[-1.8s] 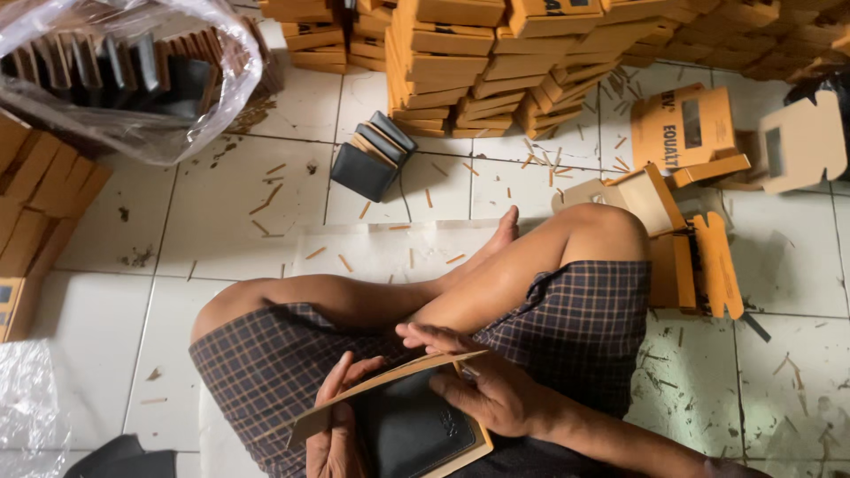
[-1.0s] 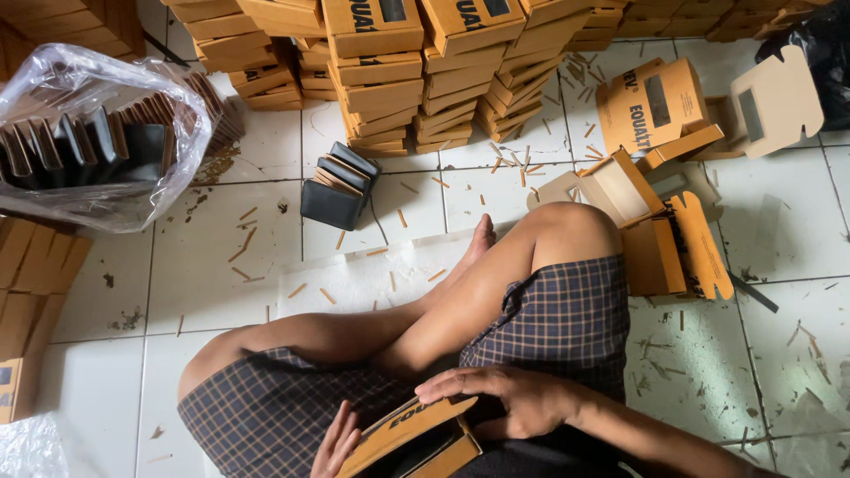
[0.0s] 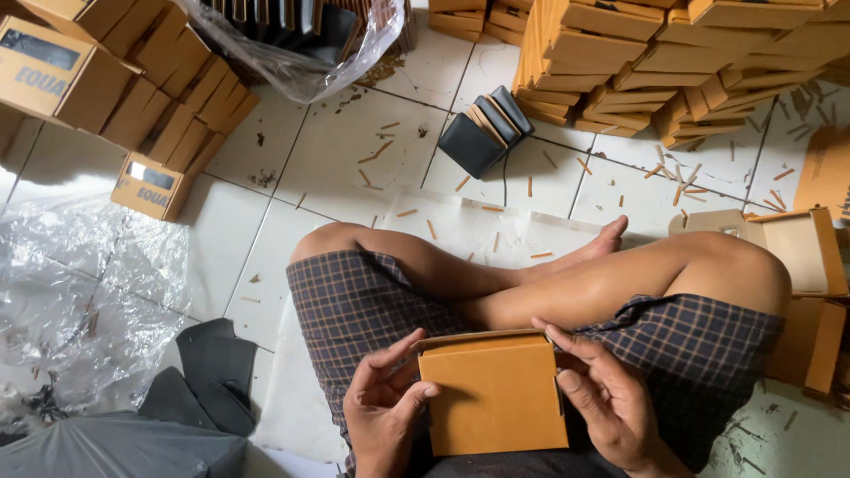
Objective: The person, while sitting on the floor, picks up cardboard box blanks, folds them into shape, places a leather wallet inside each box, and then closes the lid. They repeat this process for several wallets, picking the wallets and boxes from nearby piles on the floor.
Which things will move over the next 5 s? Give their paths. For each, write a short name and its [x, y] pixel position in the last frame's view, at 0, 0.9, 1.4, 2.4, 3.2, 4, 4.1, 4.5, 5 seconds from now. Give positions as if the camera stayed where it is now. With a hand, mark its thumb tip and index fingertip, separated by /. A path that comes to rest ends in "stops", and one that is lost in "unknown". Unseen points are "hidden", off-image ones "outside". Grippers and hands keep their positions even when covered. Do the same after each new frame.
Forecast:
orange cardboard window box: [491, 394] [493, 401] [488, 402] [122, 178] stops
small bunch of black wallets: [485, 131] [485, 131] [485, 131] [485, 131] [483, 136] [469, 140] [462, 138] [450, 167] [410, 167]
left hand: [436, 392]/[412, 362] [426, 400]/[417, 372] [428, 381]/[424, 363] [146, 214]/[143, 211] [336, 263]/[317, 231] [438, 223]/[428, 187] [437, 215]/[420, 171] [431, 217]/[418, 152] [421, 208]/[393, 177]
right hand: [565, 384]/[550, 339] [580, 371]/[571, 362] [551, 375]/[553, 361] [633, 267]/[613, 260] [487, 176]/[533, 126] [467, 178]/[487, 143] [461, 178]/[483, 144] [459, 207]/[471, 171] [458, 203]/[449, 156]

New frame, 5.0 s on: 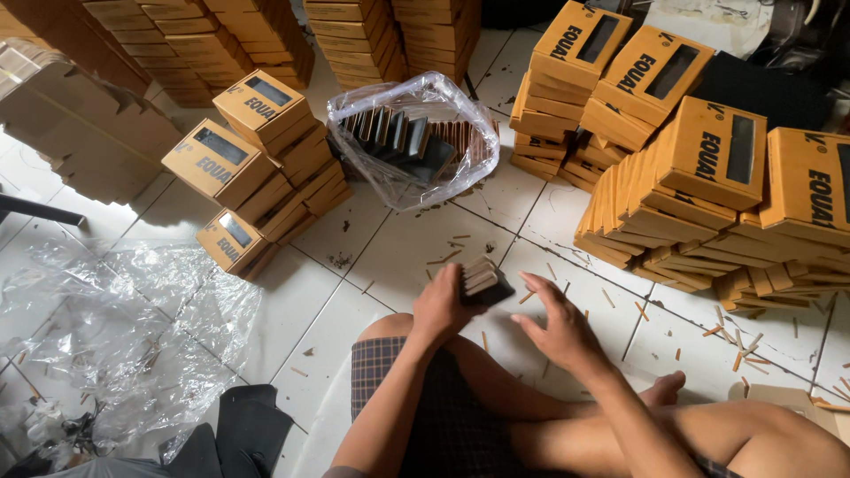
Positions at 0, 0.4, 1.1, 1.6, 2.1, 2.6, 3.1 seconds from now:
small bunch of black wallets: [483, 283] [366, 211] [351, 214] [371, 217] stops
orange cardboard window box: [790, 402] [790, 402] [790, 402] [790, 402] [790, 402] [790, 402] [825, 424]
left hand: [483, 319]/[462, 285] [370, 226]/[369, 227] [335, 282]/[352, 251] [712, 381]/[740, 424] outside/[835, 465] outside outside
right hand: [523, 326]/[523, 283] [724, 385]/[722, 362] [746, 382]/[740, 372] outside outside outside outside

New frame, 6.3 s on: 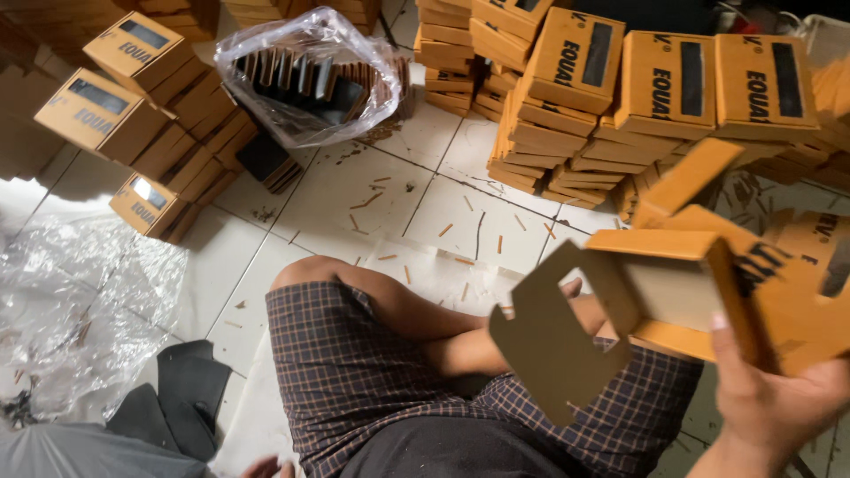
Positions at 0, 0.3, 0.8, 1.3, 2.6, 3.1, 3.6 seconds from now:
orange cardboard window box: [637, 299] [537, 338] [578, 347] [457, 293] [474, 255] stops
open orange cardboard box tray: [688, 182] [584, 227] [620, 254] [498, 233] [522, 211] stops
unclosed orange box with printed lid: [813, 259] [813, 259] [813, 259] [813, 259] [801, 267] [679, 262] [686, 261]
open box with beige window lid: outside outside outside outside outside [748, 318] [760, 312]
left hand: [312, 432]/[299, 424] [486, 392]/[478, 315] [542, 408]/[556, 343] [431, 319]/[431, 300] [450, 266]/[424, 222] [467, 261]/[439, 218] [378, 246]/[369, 223]
right hand: [729, 322]/[787, 307] [645, 354]/[662, 350] [660, 369]/[679, 388] [510, 292]/[508, 265] [807, 319]/[847, 323] [651, 314]/[671, 322] [724, 302]/[685, 315]

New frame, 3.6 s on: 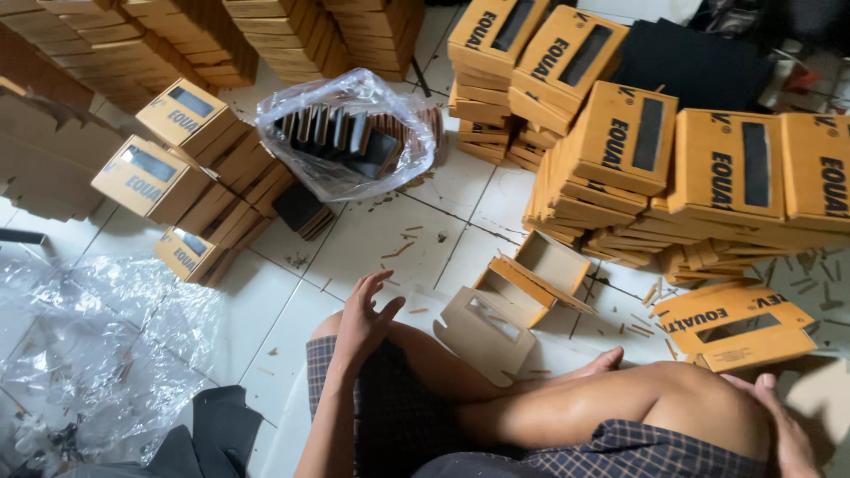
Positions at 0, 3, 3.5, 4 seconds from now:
large bunch of black wallets: [332, 135] [296, 257] [277, 241] [275, 249]
left hand: [404, 306]/[395, 280] [305, 262]/[260, 244] [304, 224]/[255, 233] [254, 263]/[232, 263]

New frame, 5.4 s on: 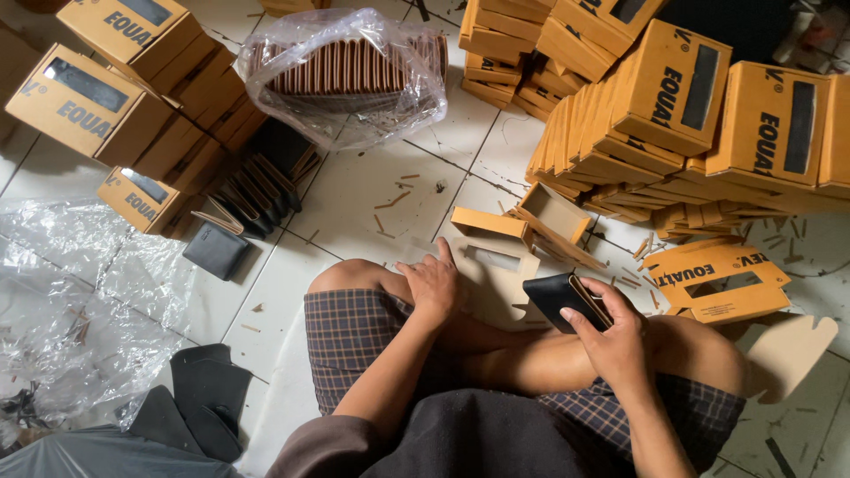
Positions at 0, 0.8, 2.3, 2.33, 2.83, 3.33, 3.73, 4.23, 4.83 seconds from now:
orange cardboard window box: [491, 252] [510, 252] [490, 298] [488, 302] [490, 388] [493, 415] [496, 418] [502, 410] [504, 396]
black leather wallet: [566, 301] [561, 297] [483, 303] [484, 306] [488, 398] [495, 426] [496, 429] [497, 400] hidden
left hand: [446, 281]/[441, 246] [465, 263]/[471, 246] [432, 291]/[451, 274] [430, 292]/[449, 274] [433, 356]/[453, 341] [431, 399]/[454, 359] [437, 401]/[457, 374] [450, 446]/[457, 378] [459, 419]/[453, 344]
right hand: [562, 318]/[583, 285] [567, 310]/[588, 282] [454, 357]/[451, 322] [461, 371]/[451, 331] [533, 383]/[547, 308] [555, 405]/[531, 366] [540, 397]/[531, 380] [543, 444]/[531, 384] [555, 413]/[558, 354]

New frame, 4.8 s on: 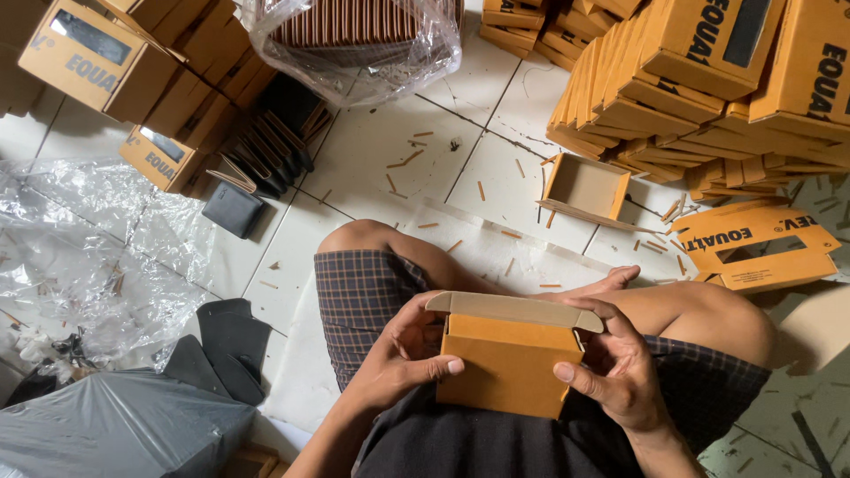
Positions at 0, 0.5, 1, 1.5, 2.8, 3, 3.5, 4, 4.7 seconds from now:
orange cardboard window box: [509, 356] [502, 366] [508, 355] [499, 346] [308, 208] [147, 206] [132, 152] stops
black leather wallet: [234, 208] [234, 208] [234, 208] [234, 208] [234, 208] [234, 208] [234, 208] [224, 225] [569, 243]
left hand: [461, 376]/[458, 304] [435, 340]/[446, 336] [458, 315]/[456, 302] [447, 310]/[447, 299] [310, 256]/[297, 249] [157, 239]/[148, 242] [208, 210]/[163, 213] [232, 227]/[214, 238] [503, 205]/[500, 190]
right hand: [563, 375]/[569, 317] [585, 353]/[564, 330] [581, 323]/[575, 306] [569, 322]/[566, 302] [455, 311]/[425, 301] [522, 276]/[500, 272] [564, 284]/[545, 282] [568, 272]/[551, 260] [576, 269]/[592, 257]

